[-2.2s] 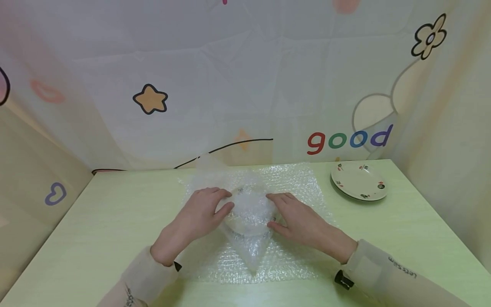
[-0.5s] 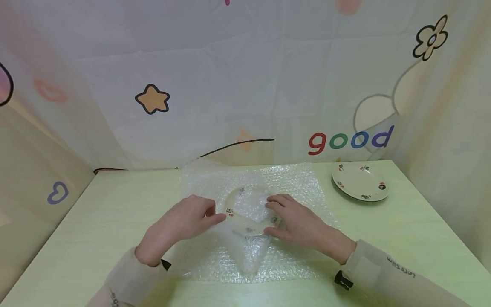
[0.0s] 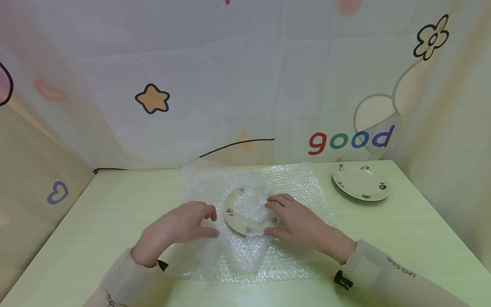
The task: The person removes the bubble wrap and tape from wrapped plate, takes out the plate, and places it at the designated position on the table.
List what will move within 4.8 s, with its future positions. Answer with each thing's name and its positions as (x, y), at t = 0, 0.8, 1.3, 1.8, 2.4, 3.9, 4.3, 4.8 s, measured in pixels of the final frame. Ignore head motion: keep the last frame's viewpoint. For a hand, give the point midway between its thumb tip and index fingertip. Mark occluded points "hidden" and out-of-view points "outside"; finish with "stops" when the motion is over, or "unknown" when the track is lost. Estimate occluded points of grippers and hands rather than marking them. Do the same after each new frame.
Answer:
left hand: (220, 224) (213, 234) (216, 229) (221, 220) unknown

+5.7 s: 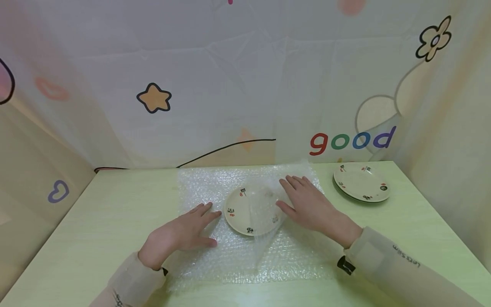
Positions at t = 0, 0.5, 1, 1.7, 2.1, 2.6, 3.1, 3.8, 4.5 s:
right hand: (280, 190) (283, 187) (283, 195) (285, 205) (290, 210) (295, 214) (301, 215) (310, 218) (313, 225)

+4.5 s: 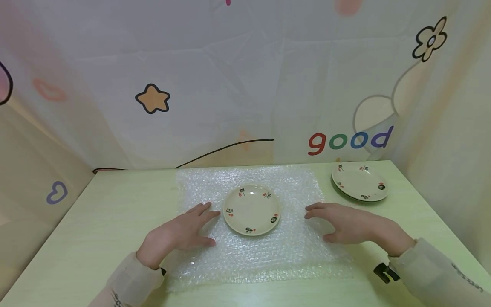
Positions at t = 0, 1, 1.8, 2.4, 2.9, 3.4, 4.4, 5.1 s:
cream plate with patterned rim: (252, 210) (252, 210) (252, 210) (252, 210) (252, 210) (251, 210) (254, 212) (267, 205)
right hand: (311, 224) (307, 231) (303, 225) (287, 209) (277, 200) (274, 194) (277, 197) (290, 192)

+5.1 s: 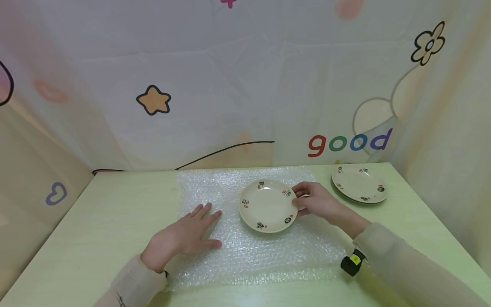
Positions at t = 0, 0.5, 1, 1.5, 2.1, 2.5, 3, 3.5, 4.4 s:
cream plate with patterned rim: (268, 206) (282, 198) (305, 188) (327, 182) (350, 178) (361, 176) (366, 180) (365, 182) (361, 183)
right hand: (290, 194) (304, 188) (326, 184) (347, 182) (366, 182) (376, 182) (382, 186) (381, 185) (381, 191)

